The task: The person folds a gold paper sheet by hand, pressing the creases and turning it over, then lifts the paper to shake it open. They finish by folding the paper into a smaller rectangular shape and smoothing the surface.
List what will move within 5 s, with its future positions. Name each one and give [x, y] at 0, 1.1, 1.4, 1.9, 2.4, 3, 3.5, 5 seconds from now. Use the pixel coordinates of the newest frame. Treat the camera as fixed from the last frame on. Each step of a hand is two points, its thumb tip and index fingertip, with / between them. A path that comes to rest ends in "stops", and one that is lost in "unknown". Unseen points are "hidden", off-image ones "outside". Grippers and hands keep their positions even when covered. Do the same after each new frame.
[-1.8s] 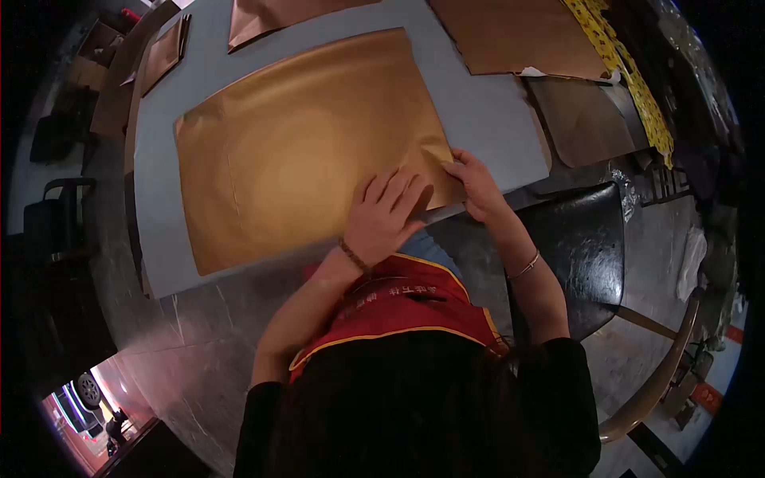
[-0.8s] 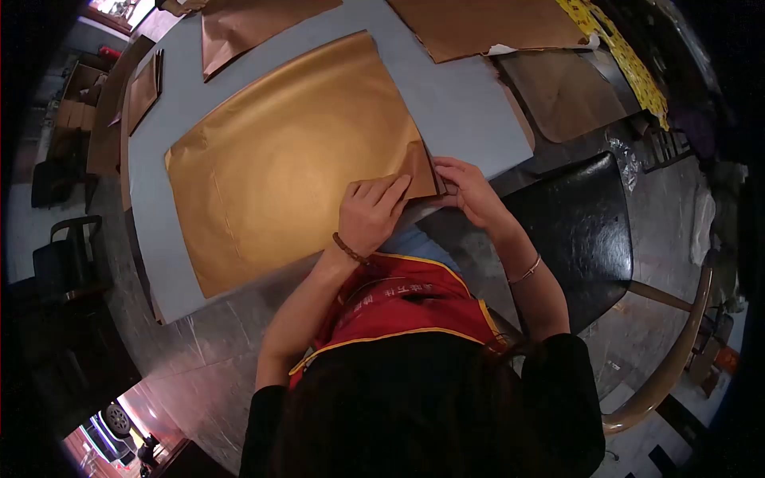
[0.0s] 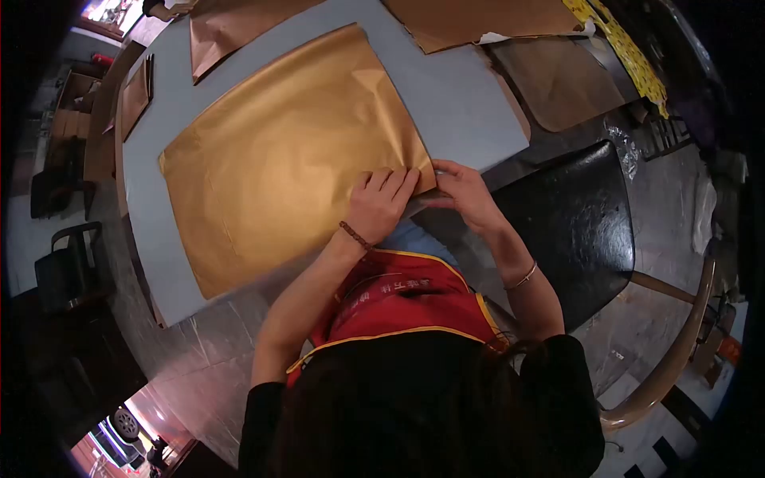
gold paper sheet: [285, 158] [291, 154] [290, 154] [289, 139] [294, 152] [300, 151] [303, 151] [269, 168]
left hand: [405, 194]/[414, 171] [403, 190]/[415, 166] [408, 195]/[411, 179] [390, 174]/[396, 161] [404, 193]/[409, 179] [411, 191]/[427, 172] [415, 190]/[428, 172] [416, 195]/[415, 184]
right hand: [436, 175]/[422, 165] [437, 181]/[432, 167] [442, 185]/[437, 171] [439, 181]/[440, 169] [440, 181]/[441, 169] [444, 179]/[445, 169] [449, 179]/[446, 169] [436, 174]/[440, 161]

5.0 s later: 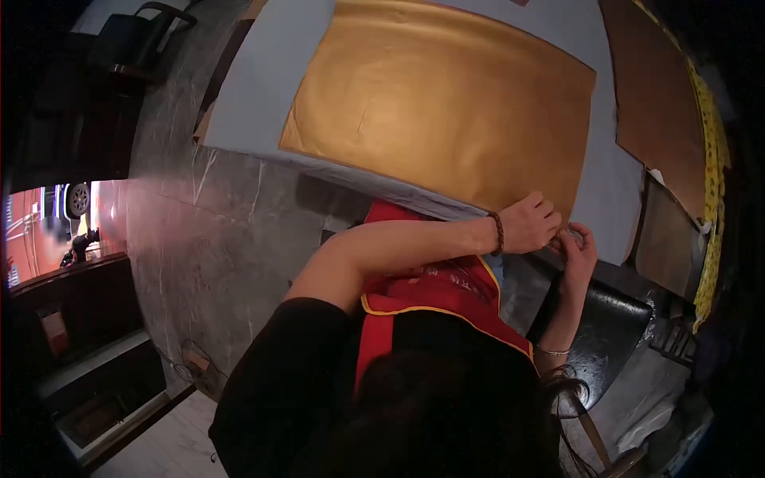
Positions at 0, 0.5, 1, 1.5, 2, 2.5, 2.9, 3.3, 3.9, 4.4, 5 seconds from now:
gold paper sheet: [448, 100] [455, 108] [453, 110] [449, 111] [436, 104] [430, 102] [422, 104] [420, 109] [414, 112] [413, 112] [416, 102]
left hand: [544, 232]/[549, 224] [445, 190]/[458, 172] [433, 190]/[449, 173] [431, 194]/[449, 174] [434, 195]/[445, 174] [386, 174]/[400, 155] [318, 162]/[323, 150] [285, 148]/[289, 139] [285, 149]/[287, 143] [283, 151]/[287, 142] [302, 120]/[298, 103]
right hand: [565, 230]/[570, 223] [566, 230]/[570, 223] [567, 230]/[570, 224] [566, 231]/[570, 225] [482, 184]/[481, 153] [476, 189]/[476, 154] unknown

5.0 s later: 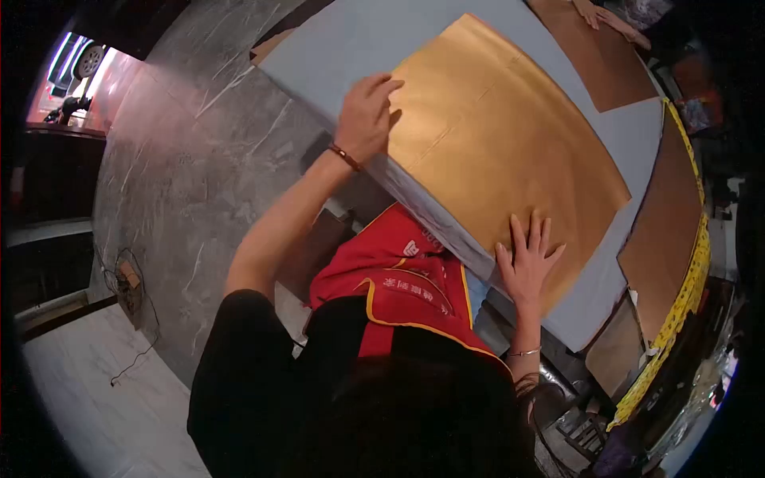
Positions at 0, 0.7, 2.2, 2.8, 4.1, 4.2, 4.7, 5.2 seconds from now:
gold paper sheet: [502, 153] [506, 155] [508, 150] [520, 154] [512, 138] stops
left hand: [393, 104]/[399, 87] [476, 131]/[479, 102] [495, 191]/[505, 155] [492, 178]/[501, 142] [493, 178]/[503, 142] [492, 177]/[502, 141] [551, 117]/[547, 88] [524, 79]/[520, 53]

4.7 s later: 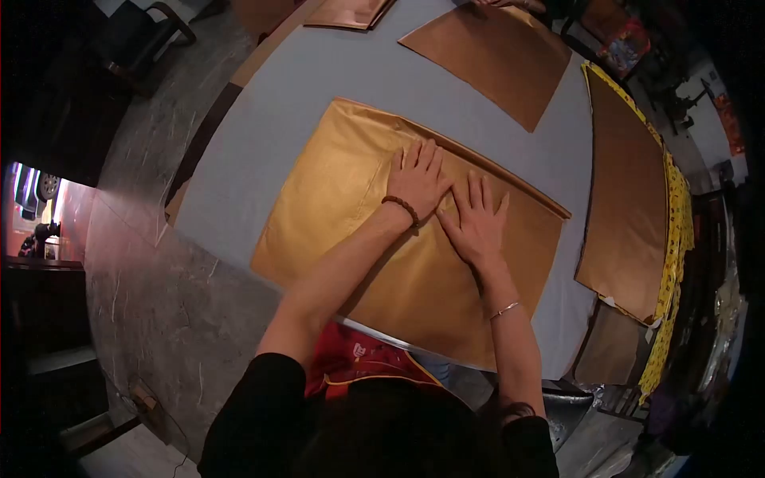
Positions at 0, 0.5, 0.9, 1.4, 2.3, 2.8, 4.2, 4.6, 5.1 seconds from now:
gold paper sheet: [410, 227] [411, 222] [409, 221] [408, 218] [406, 218] [419, 222] [427, 232] [440, 238] [438, 251]
left hand: [449, 179]/[436, 145] [408, 148]/[396, 120] [397, 141]/[393, 116] [436, 164]/[427, 127] unknown

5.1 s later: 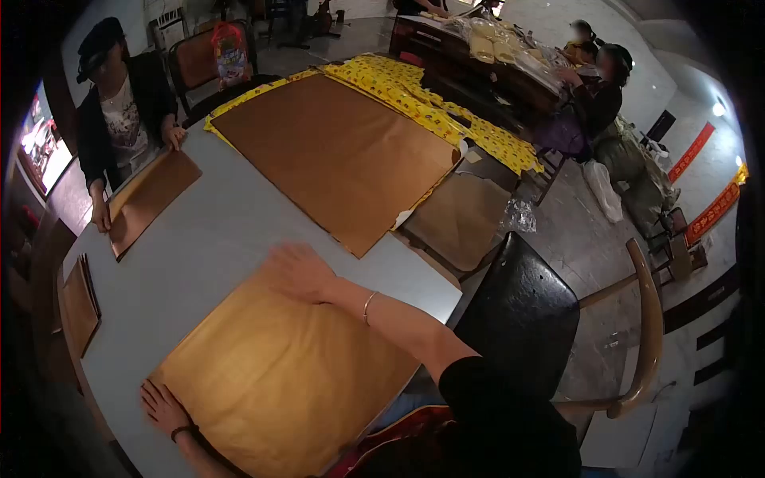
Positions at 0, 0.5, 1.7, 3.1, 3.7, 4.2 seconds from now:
gold paper sheet: [285, 380] [287, 379] [261, 388] [261, 405] [264, 393] [267, 384]
left hand: [164, 393]/[146, 380] [162, 386]/[142, 381] [182, 368]/[155, 362] [288, 333]/[250, 318] [286, 451]/[254, 445] outside

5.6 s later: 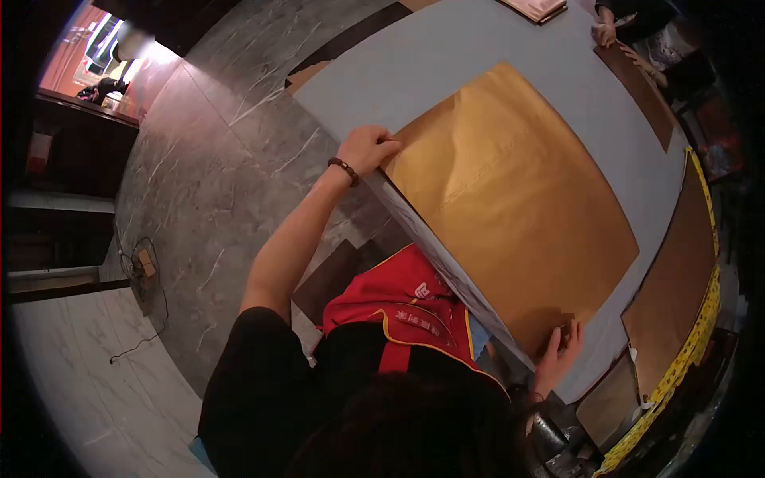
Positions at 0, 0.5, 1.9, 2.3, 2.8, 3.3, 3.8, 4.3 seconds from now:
gold paper sheet: [519, 206] [516, 200] [509, 199] [510, 199] [508, 200] [506, 204] [503, 203] [498, 203]
left hand: [397, 142]/[389, 146] [397, 143]/[391, 146] [380, 138]/[377, 148] [376, 142]/[373, 147] [375, 149]/[369, 152] [369, 151]/[364, 151] [344, 149]/[351, 144] [366, 163]/[362, 156]
right hand: [561, 331]/[571, 320] [537, 334]/[558, 320] [525, 336]/[554, 318] unknown

